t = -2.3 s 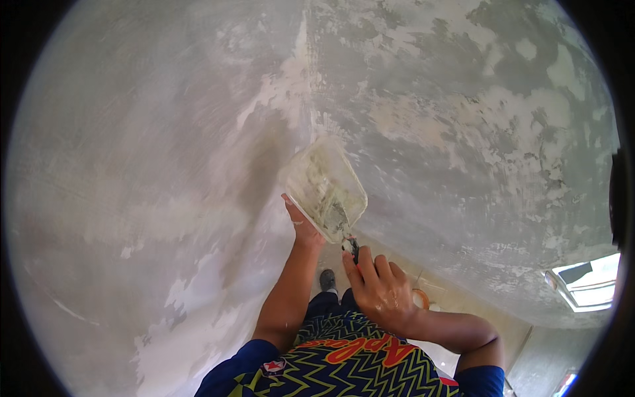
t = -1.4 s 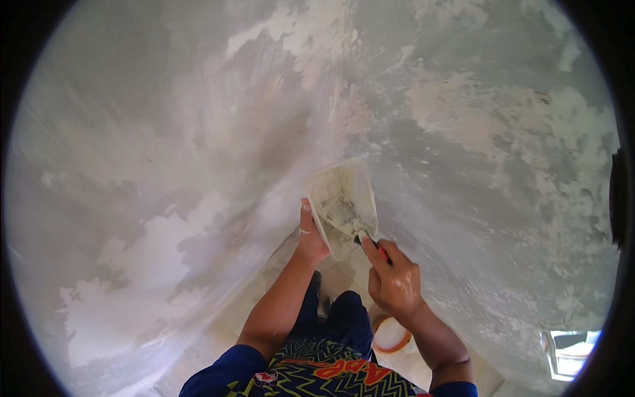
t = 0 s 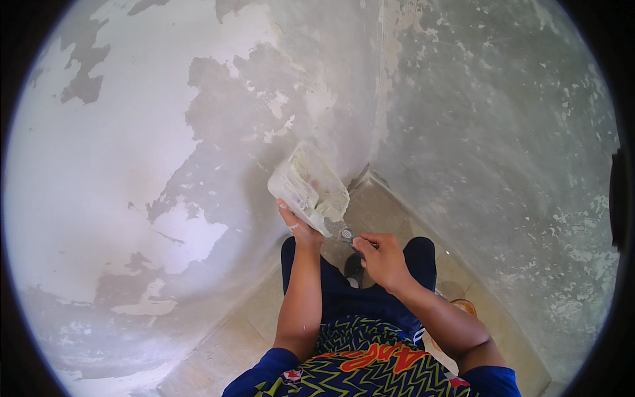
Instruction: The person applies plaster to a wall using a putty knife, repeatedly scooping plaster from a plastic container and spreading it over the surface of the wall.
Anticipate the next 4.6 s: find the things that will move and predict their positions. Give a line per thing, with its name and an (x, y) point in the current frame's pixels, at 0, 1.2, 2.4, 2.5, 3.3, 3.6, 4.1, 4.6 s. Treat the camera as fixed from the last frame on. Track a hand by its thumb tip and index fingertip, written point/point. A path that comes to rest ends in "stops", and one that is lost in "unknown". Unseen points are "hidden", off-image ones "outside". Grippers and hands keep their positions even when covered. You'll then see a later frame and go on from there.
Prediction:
white plastic plaster container: (309, 189) (316, 191) (301, 196) (313, 193) (320, 196) (307, 197) (305, 196) (317, 196)
putty knife with black and orange handle: (344, 233) (348, 224) (321, 226) (324, 220) (332, 206) (336, 226) (323, 224) (336, 201)
left hand: (274, 201)/(294, 175) (286, 197)/(310, 175) (275, 214)/(287, 190) (284, 209)/(299, 188) (279, 202)/(308, 177) (271, 205)/(302, 179) (271, 199)/(298, 178) (273, 199)/(303, 176)
right hand: (356, 239)/(355, 242) (383, 246)/(361, 224) (353, 263)/(334, 239) (353, 255)/(334, 230) (361, 230)/(345, 210) (365, 240)/(348, 225) (352, 253)/(332, 231) (370, 218)/(353, 198)

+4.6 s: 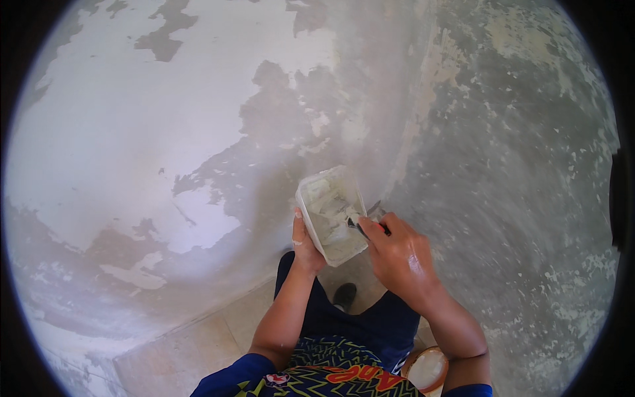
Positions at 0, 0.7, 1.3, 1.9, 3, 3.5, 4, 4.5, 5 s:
white plastic plaster container: (333, 215) (336, 217) (317, 217) (351, 196) (427, 59) (431, 47) (455, 83) (468, 106) (474, 76)
putty knife with black and orange handle: (352, 221) (359, 231) (341, 258) (381, 206) (493, 66) (498, 58) (507, 132) (509, 121) (541, 88)
left hand: (293, 208)/(325, 195) (293, 208)/(331, 193) (280, 214)/(311, 198) (322, 185)/(348, 175) (373, 42)/(416, 47) (383, 15)/(413, 34) (419, 46)/(436, 67) (430, 74)/(451, 89) (436, 50)/(464, 50)
right hand: (379, 243)/(368, 222) (377, 257)/(375, 238) (352, 273)/(354, 269) (401, 227)/(402, 208) (523, 94)/(501, 66) (525, 84)/(517, 69) (527, 131)/(520, 159) (522, 130)/(520, 153) (565, 116)/(556, 99)

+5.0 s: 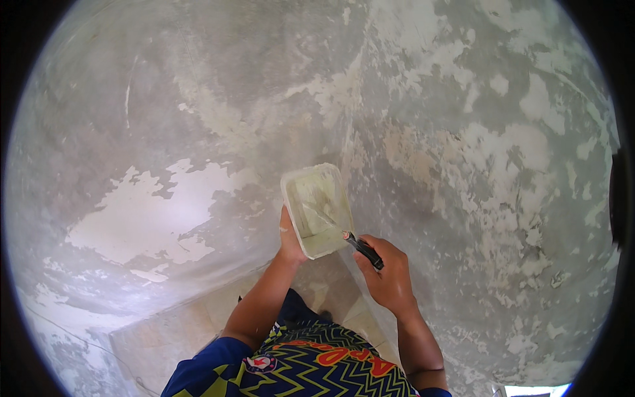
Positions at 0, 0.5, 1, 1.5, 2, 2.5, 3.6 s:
white plastic plaster container: (317, 210) (310, 213) (240, 225) (233, 230) (227, 216) (203, 228) (202, 231)
putty knife with black and orange handle: (346, 235) (339, 232) (265, 240) (267, 225) (280, 195) (269, 177) (287, 206)
left hand: (292, 197)/(322, 187) (275, 200)/(311, 191) (206, 229)/(229, 208) (200, 231)/(221, 212) (196, 220)/(218, 201) (179, 234)/(193, 217) (178, 237)/(192, 219)
right hand: (361, 255)/(364, 241) (351, 250)/(354, 233) (283, 251)/(276, 234) (283, 234)/(279, 233) (291, 198)/(278, 201) (267, 187)/(274, 179) (287, 215)/(292, 212)

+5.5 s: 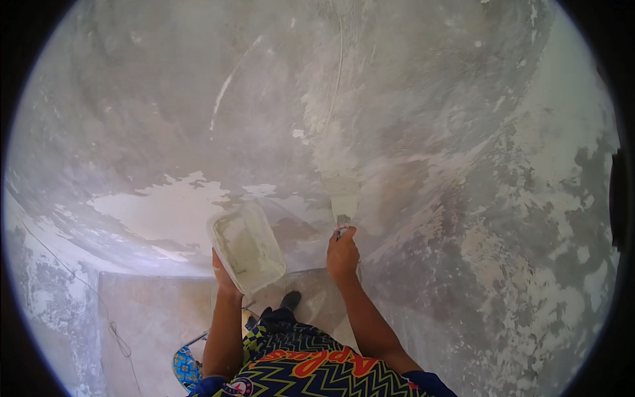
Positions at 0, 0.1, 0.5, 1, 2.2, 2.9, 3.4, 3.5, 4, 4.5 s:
white plastic plaster container: (246, 248) (247, 247) (253, 246) (239, 250) (261, 253) (267, 262) (305, 249) (306, 249) (310, 249) (318, 239)
putty knife with black and orange handle: (343, 218) (344, 224) (351, 241) (341, 232) (340, 236) (338, 258) (362, 263) (360, 267) (352, 266) (353, 259)
left hand: (215, 243)/(237, 228) (216, 242)/(237, 227) (222, 241)/(242, 227) (211, 249)/(231, 234) (230, 245)/(248, 232) (235, 251)/(257, 239) (268, 234)/(301, 228) (269, 234)/(303, 227) (273, 235)/(305, 227) (276, 226)/(308, 218)
right hand: (331, 230)/(344, 225) (335, 238)/(346, 234) (346, 255)/(355, 250) (334, 246)/(345, 238) (332, 251)/(344, 244) (339, 272)/(343, 271) (367, 272)/(351, 280) (364, 276)/(350, 285) (353, 280)/(346, 286) (351, 271)/(354, 275)

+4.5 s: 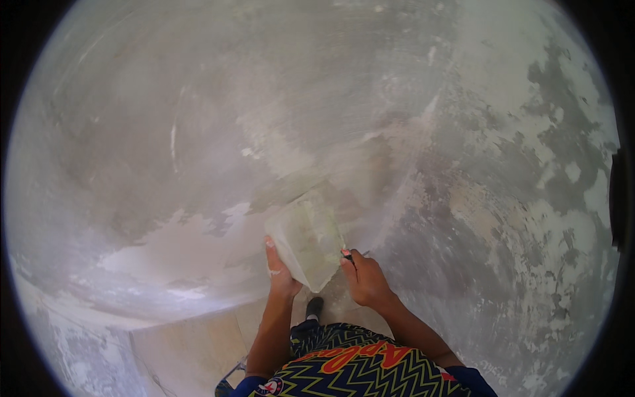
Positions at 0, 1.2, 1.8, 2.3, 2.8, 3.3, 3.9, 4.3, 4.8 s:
white plastic plaster container: (307, 240) (284, 240) (299, 233) (299, 228) (293, 240) (309, 231) (321, 230) (312, 244) (249, 249)
putty knife with black and orange handle: (344, 250) (344, 229) (342, 267) (388, 293) (379, 303) (391, 288) (377, 255) (353, 233) (318, 144)
left hand: (264, 239)/(292, 224) (248, 240)/(270, 223) (261, 235)/(283, 216) (268, 232)/(289, 210) (255, 260)/(266, 233) (275, 265)/(277, 229) (275, 247)/(297, 219) (270, 249)/(297, 229) (208, 266)/(228, 238)
right hand: (344, 261)/(350, 264) (345, 243)/(350, 260) (348, 267)/(347, 287) (395, 294)/(390, 305) (392, 313)/(378, 310) (401, 302)/(390, 294) (382, 274)/(383, 253) (367, 241)/(358, 244) (327, 165)/(321, 137)

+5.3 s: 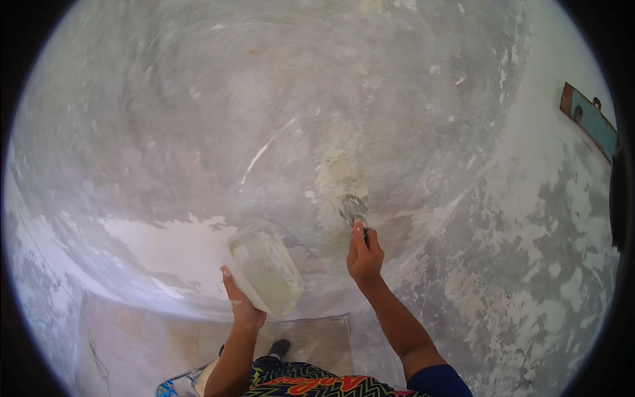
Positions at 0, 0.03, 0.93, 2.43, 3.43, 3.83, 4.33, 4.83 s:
white plastic plaster container: (263, 270) (265, 271) (266, 280) (259, 285) (251, 302) (279, 310) (280, 314) (271, 314)
putty knife with black and orange handle: (358, 219) (358, 224) (351, 257) (344, 253) (326, 285) (343, 302) (340, 259) (322, 297)
left hand: (222, 267)/(245, 252) (223, 267)/(246, 252) (224, 273)/(249, 262) (223, 277)/(248, 265) (231, 289)/(248, 284) (268, 296)/(283, 293) (264, 308)/(280, 298) (253, 302)/(269, 297)
right hand: (355, 235)/(357, 221) (356, 239)/(358, 226) (352, 279)/(348, 260) (339, 274)/(345, 255) (325, 296)/(329, 284) (338, 310)/(345, 300) (332, 273)/(341, 262) (318, 309)/(329, 298)

